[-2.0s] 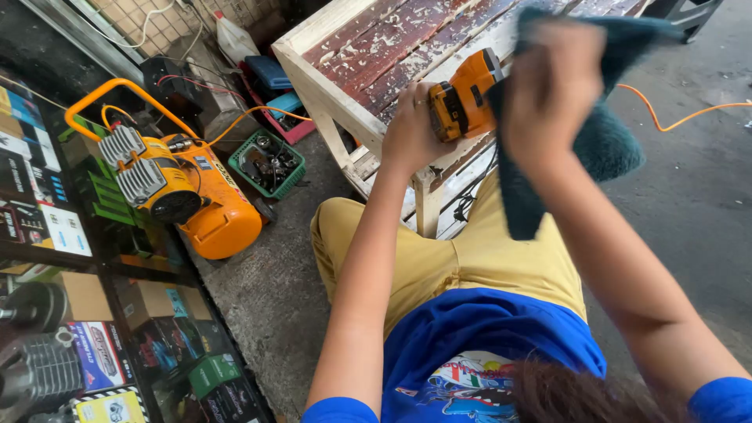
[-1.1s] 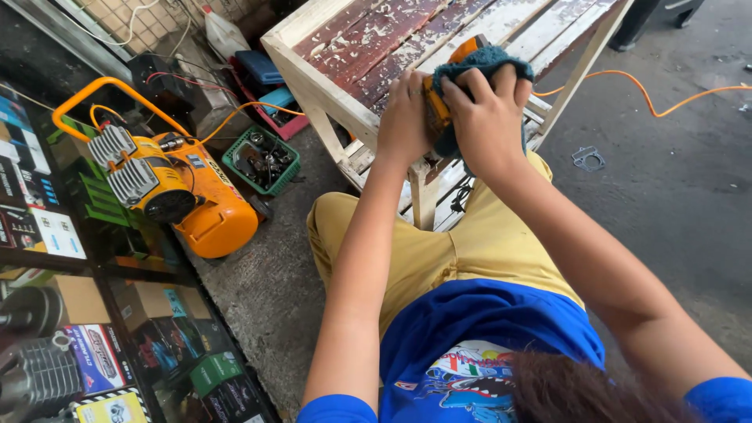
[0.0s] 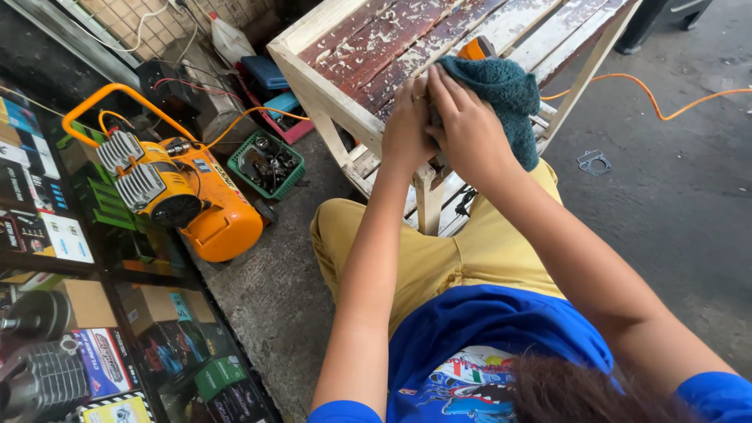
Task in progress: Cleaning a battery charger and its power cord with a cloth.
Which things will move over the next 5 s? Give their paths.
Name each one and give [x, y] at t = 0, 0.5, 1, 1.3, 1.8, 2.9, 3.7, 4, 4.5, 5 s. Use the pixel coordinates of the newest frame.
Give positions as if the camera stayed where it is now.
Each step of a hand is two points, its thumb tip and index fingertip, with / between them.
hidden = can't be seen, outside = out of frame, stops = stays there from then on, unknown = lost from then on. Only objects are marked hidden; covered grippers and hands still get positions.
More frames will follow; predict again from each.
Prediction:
orange and black battery charger: [472, 54] [471, 60] [470, 45] [468, 60] [475, 59] [473, 72] [481, 64] [465, 65] [486, 54] [476, 59]
dark teal cloth: [501, 94] [492, 102] [499, 89] [498, 99] [486, 97] [469, 109] [479, 91] [460, 103] [486, 106] [469, 89]
left hand: [431, 129]/[427, 85] [436, 135]/[422, 88] [439, 124]/[425, 77] [439, 133]/[420, 77] [430, 125]/[423, 78] [433, 122]/[424, 77] [426, 110]/[422, 74] [421, 104]/[411, 68] [427, 103]/[418, 74] [437, 127]/[416, 77]
right hand: [433, 130]/[431, 68] [449, 122]/[421, 107] [442, 111]/[433, 72] [462, 132]/[449, 92] [439, 124]/[437, 86] [454, 152]/[456, 107] [419, 132]/[432, 71] [428, 155]/[445, 97] [396, 95]/[418, 41] [433, 117]/[438, 85]

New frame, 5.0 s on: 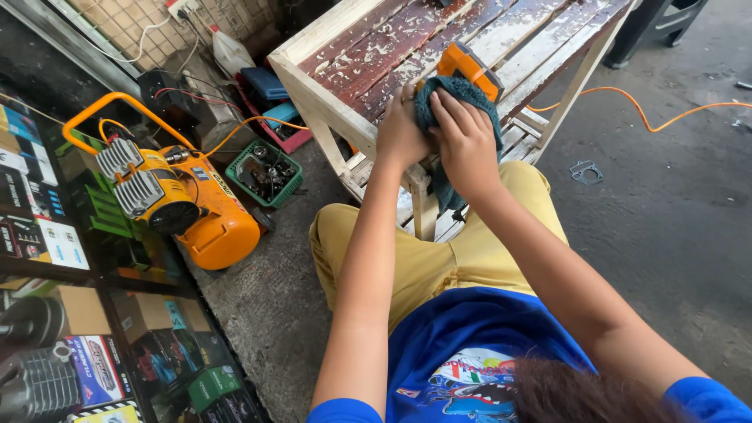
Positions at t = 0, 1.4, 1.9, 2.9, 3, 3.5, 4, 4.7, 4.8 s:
orange and black battery charger: [468, 71] [443, 69] [437, 80] [459, 79] [461, 79] [463, 91] [435, 71] [424, 77] [424, 76]
dark teal cloth: [461, 99] [484, 100] [470, 107] [472, 110] [472, 110] [474, 129] [440, 114] [463, 109] [467, 110]
left hand: [431, 135]/[411, 88] [448, 138]/[423, 95] [445, 140]/[413, 98] [451, 130]/[421, 62] [447, 123]/[424, 59] [500, 40]/[491, 24] [421, 56]/[417, 62] [402, 78]/[397, 69] [400, 74]/[398, 69]
right hand: [426, 125]/[430, 94] [448, 125]/[436, 118] [463, 117]/[458, 94] [466, 128]/[488, 91] [470, 125]/[490, 93] [490, 120]/[491, 113] [441, 121]/[439, 97] [435, 133]/[423, 101] [437, 134]/[422, 98]

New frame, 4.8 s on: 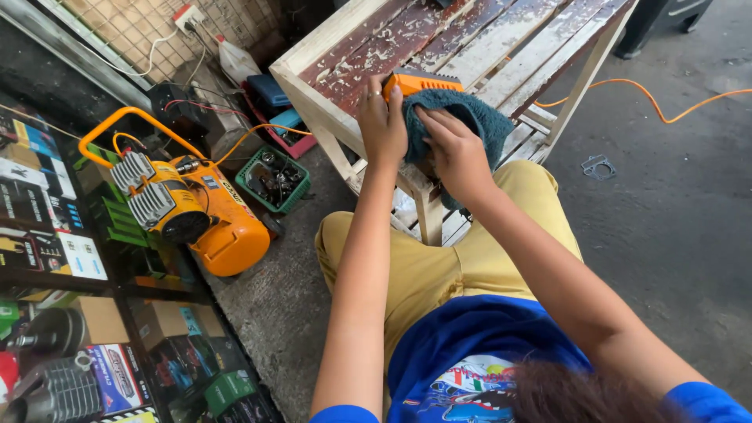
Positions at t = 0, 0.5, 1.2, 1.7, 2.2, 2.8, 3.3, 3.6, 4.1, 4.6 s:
orange and black battery charger: [421, 89] [423, 110] [422, 107] [418, 103] [414, 93] [417, 107] [413, 95] [414, 93] [422, 111] [421, 90]
dark teal cloth: [465, 122] [461, 129] [456, 130] [450, 132] [432, 130] [450, 138] [436, 137] [426, 132] [459, 147] [431, 138]
right hand: [436, 146]/[419, 112] [465, 146]/[454, 121] [457, 130]/[465, 122] [453, 126]/[458, 116] [429, 122]/[431, 112] [456, 127]/[459, 118] [437, 123]/[441, 112] [425, 124]/[428, 113] [464, 127]/[466, 117] [434, 121]/[435, 110]

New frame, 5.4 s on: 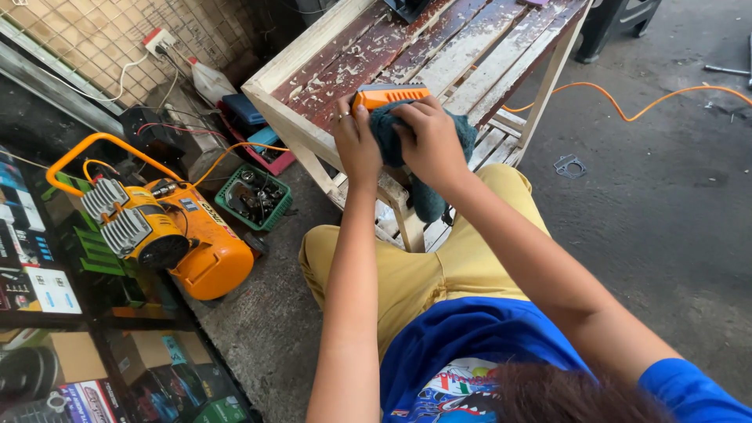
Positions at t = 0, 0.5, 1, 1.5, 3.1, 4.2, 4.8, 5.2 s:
orange and black battery charger: [390, 100] [393, 119] [387, 101] [391, 121] [402, 115] [418, 150] [403, 131] [392, 116]
dark teal cloth: [399, 139] [423, 138] [401, 140] [429, 144] [423, 167] hidden hidden [448, 172]
left hand: [362, 109]/[362, 99] [360, 109]/[362, 99] [362, 107]/[362, 98] [360, 110]/[360, 99] [375, 120]/[367, 95] [391, 108]/[385, 97] [395, 109]/[381, 93] [361, 104]/[356, 95]
right hand: [396, 125]/[394, 115] [432, 126]/[427, 116] [408, 125]/[405, 115] [441, 125]/[430, 111] [431, 150]/[419, 135] unknown

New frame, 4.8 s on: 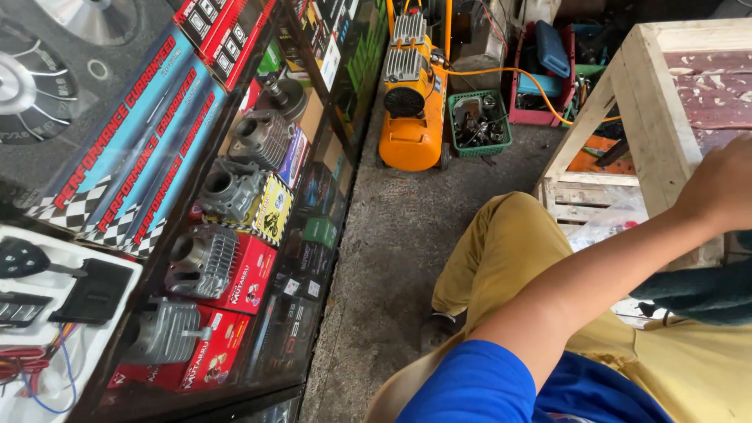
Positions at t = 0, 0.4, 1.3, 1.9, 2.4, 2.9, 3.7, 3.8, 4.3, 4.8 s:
dark teal cloth: hidden [751, 292] outside outside outside outside outside outside outside outside

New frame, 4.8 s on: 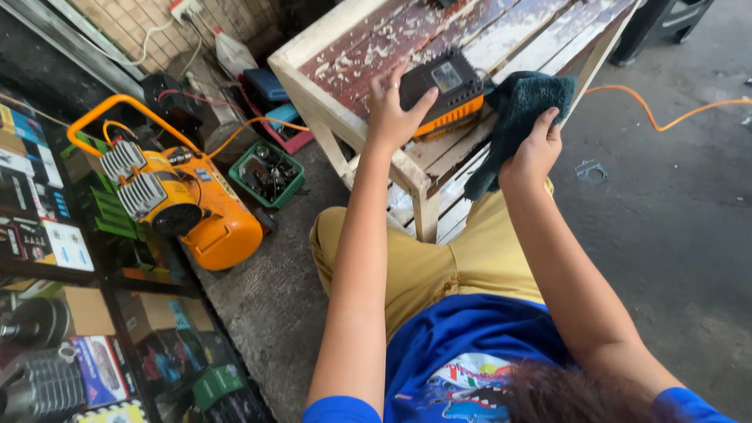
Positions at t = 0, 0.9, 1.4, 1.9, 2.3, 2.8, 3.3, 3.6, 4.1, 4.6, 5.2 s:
orange and black battery charger: [442, 92] [452, 87] [450, 94] [453, 92] [456, 91] [452, 92] [451, 104] [456, 97] [437, 115] [456, 110] [471, 89]
dark teal cloth: [522, 115] [455, 155] [501, 147] [483, 152] [481, 147] [489, 129] [479, 153] [474, 151] [487, 70] [485, 75] [501, 88]
left hand: [435, 93]/[411, 60] [432, 93]/[414, 74] [429, 95]/[414, 76] [434, 96]/[415, 77] [435, 98]/[419, 83] [437, 101]/[418, 87] [427, 103]/[413, 84] [431, 99]/[418, 81] [434, 94]/[413, 72] [469, 146]/[418, 66] [475, 135]/[438, 92]
right hand: [555, 109]/[533, 105] [469, 160]/[478, 131] [498, 132]/[502, 127] [436, 137]/[456, 116] [432, 151]/[458, 123] [432, 148]/[462, 114] [469, 159]/[471, 148] [468, 158]/[470, 144] [443, 91]/[454, 87] [471, 119]/[456, 113] [459, 62]/[486, 32]

